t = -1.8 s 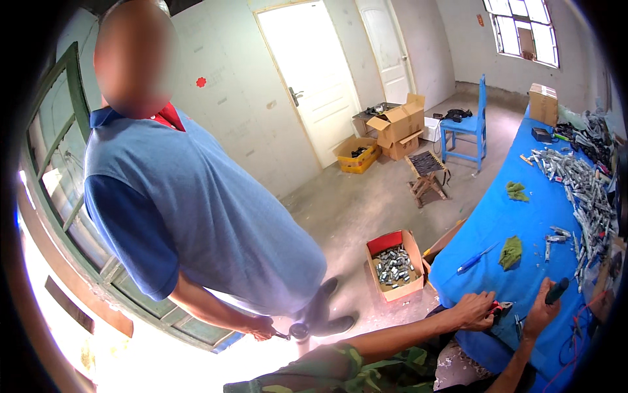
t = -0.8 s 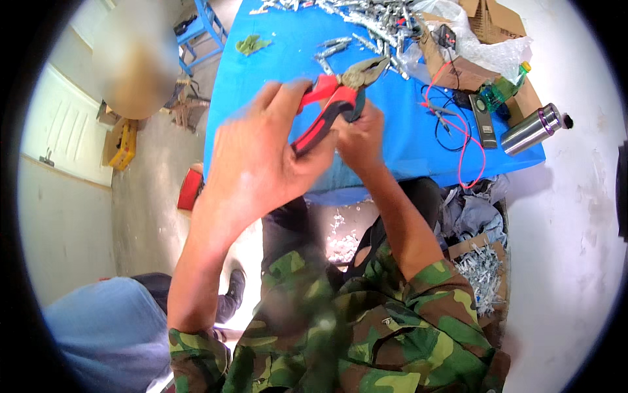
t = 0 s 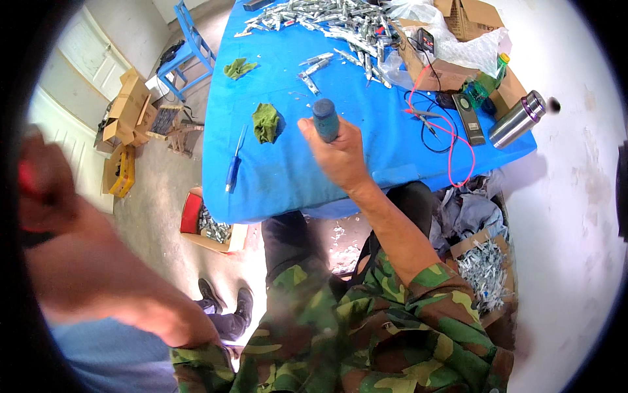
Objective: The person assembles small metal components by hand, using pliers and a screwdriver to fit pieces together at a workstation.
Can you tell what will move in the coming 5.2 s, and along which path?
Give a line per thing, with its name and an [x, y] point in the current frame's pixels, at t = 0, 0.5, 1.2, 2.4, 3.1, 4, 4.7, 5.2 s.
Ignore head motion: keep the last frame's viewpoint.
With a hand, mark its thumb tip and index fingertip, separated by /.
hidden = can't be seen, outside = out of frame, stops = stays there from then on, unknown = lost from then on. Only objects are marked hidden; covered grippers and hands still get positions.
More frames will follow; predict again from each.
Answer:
red and black pliers: hidden [145, 133] [314, 113] [270, 167] stops
teal-handled screwdriver: [326, 122] [336, 121] [334, 127] [348, 166] [328, 196] [330, 193] [368, 188] [367, 191]
small grey metal component: [324, 179] [324, 179] [324, 179] [324, 179] [300, 196] [294, 202] [343, 189] [347, 190]
small white pronged piece: hidden hidden hidden hidden hidden [298, 194] [343, 177] [343, 180]
left hand: [49, 156]/[61, 110] [125, 91]/[109, 63] [267, 141]/[263, 100] [297, 189]/[289, 180] [307, 196]/[312, 198] [289, 204]/[295, 204] [236, 171]/[227, 169] [286, 198]/[277, 188]
right hand: [298, 125]/[308, 134] [308, 124]/[317, 133] [308, 126]/[313, 134] [340, 171]/[343, 161] [315, 208]/[320, 199] [313, 201]/[314, 204] [354, 188]/[349, 189] [356, 193]/[350, 191]

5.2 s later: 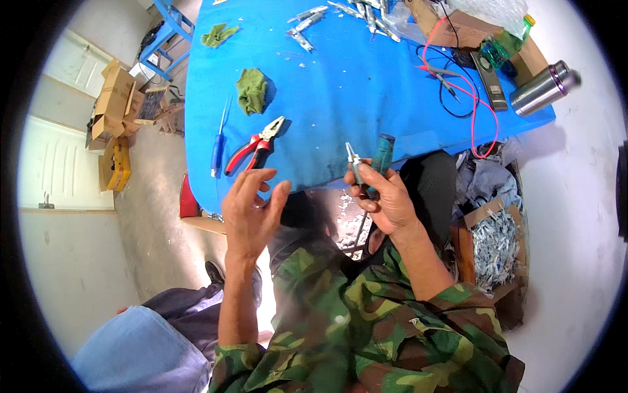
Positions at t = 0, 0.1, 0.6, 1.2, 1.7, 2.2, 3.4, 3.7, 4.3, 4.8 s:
teal-handled screwdriver: [380, 164] [382, 164] [392, 168] [385, 177] [373, 190] [374, 189] [369, 187] [356, 203] [362, 195] [353, 208]
small grey metal component: [356, 168] [357, 168] [364, 173] [358, 173] [347, 186] [342, 190] [336, 203] [328, 207] [323, 208] [325, 215]
small white pronged piece: [350, 152] [350, 152] [357, 157] [351, 161] [339, 174] [337, 176] hidden hidden hidden hidden
left hand: [282, 180]/[269, 169] [284, 179]/[273, 169] [255, 168]/[244, 160] [342, 190]/[333, 180] [334, 185]/[334, 178] [328, 185]/[330, 180] [321, 191]/[323, 193] [312, 196]/[314, 197] [304, 198]/[307, 199] [304, 209]/[304, 209]
right hand: [366, 168]/[359, 164] [367, 168]/[358, 162] [375, 170]/[363, 163] [359, 177]/[356, 168] [346, 195]/[344, 183] [345, 196]/[338, 185] [349, 203]/[342, 198] [335, 214]/[336, 208] [331, 213]/[328, 205] [325, 226]/[325, 212]

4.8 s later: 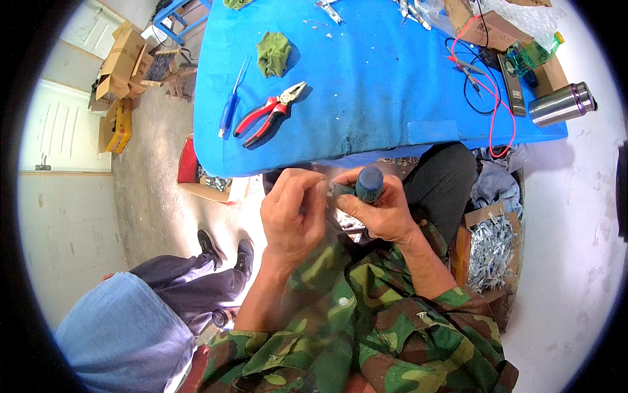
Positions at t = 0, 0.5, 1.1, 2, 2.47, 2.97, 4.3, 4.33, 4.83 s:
teal-handled screwdriver: [369, 186] [378, 184] [375, 173] [388, 178] [388, 181] [556, 199] [544, 207] [537, 197] [331, 206]
small grey metal component: [339, 190] [347, 180] [345, 171] [355, 180] [364, 178] [549, 178] [530, 183] [518, 173] [311, 215]
small white pronged piece: hidden [302, 177] [303, 179] [305, 189] [306, 195] hidden hidden hidden hidden
left hand: [319, 180]/[319, 180] [285, 163]/[297, 172] [303, 178]/[303, 176] [328, 187]/[331, 185] [290, 172]/[313, 175] [231, 178]/[241, 160] [375, 202]/[376, 195] [366, 203]/[368, 196] [305, 220]/[311, 210]
right hand: [338, 201]/[339, 186] [344, 193]/[349, 174] [345, 183]/[345, 164] [347, 189]/[350, 171] [350, 187]/[355, 170] [566, 185]/[552, 167] [539, 191]/[533, 181] [529, 181]/[523, 171] [314, 222]/[314, 206]

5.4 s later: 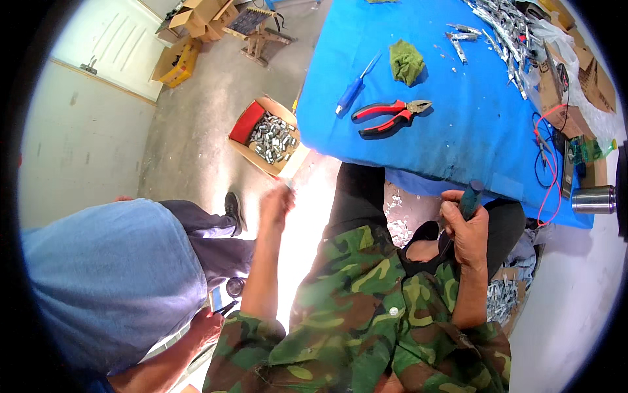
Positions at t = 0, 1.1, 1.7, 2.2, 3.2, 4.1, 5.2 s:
teal-handled screwdriver: [469, 201] [515, 156] [620, 183] [556, 172] [503, 166] [511, 167] [505, 161]
left hand: [286, 188]/[291, 193] [295, 138]/[293, 132] [309, 97]/[303, 91] [312, 98]/[307, 93] [331, 101]/[324, 97] [282, 161]/[278, 157] [286, 171]/[281, 168]
right hand: [445, 206]/[446, 197] [509, 163]/[522, 149] [618, 170]/[620, 170] [549, 163]/[563, 158] [511, 175]/[507, 149] [519, 170]/[516, 152] [510, 160]/[513, 148]

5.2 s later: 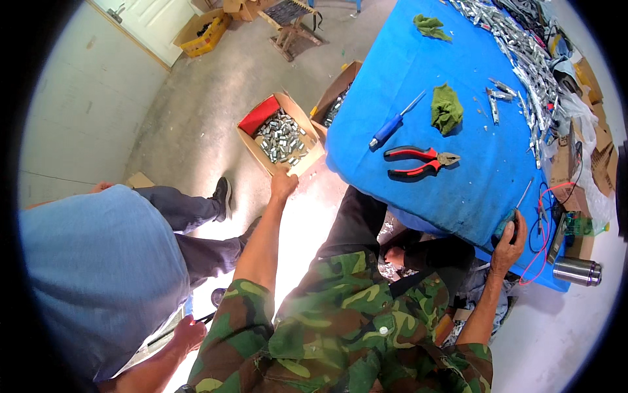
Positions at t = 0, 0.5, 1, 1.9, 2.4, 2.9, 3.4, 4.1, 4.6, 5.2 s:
left hand: [292, 175]/[287, 171] [309, 224]/[310, 223] [300, 226]/[300, 227] [296, 154]/[295, 146] [334, 101]/[328, 108] [333, 102]/[325, 115] [333, 101]/[323, 116] [330, 103]/[323, 115] [338, 104]/[328, 117] [337, 104]/[325, 122]

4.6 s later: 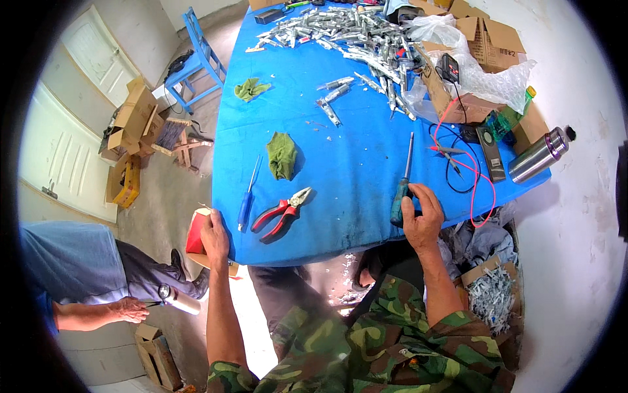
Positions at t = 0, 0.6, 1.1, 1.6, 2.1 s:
long silver metal part: [329, 112] [329, 112] [329, 112] [321, 107] [390, 100]
right hand: [407, 198]/[413, 187] [412, 183]/[415, 173] [352, 106]/[349, 98] [333, 117]/[340, 113] [392, 106]/[396, 107]

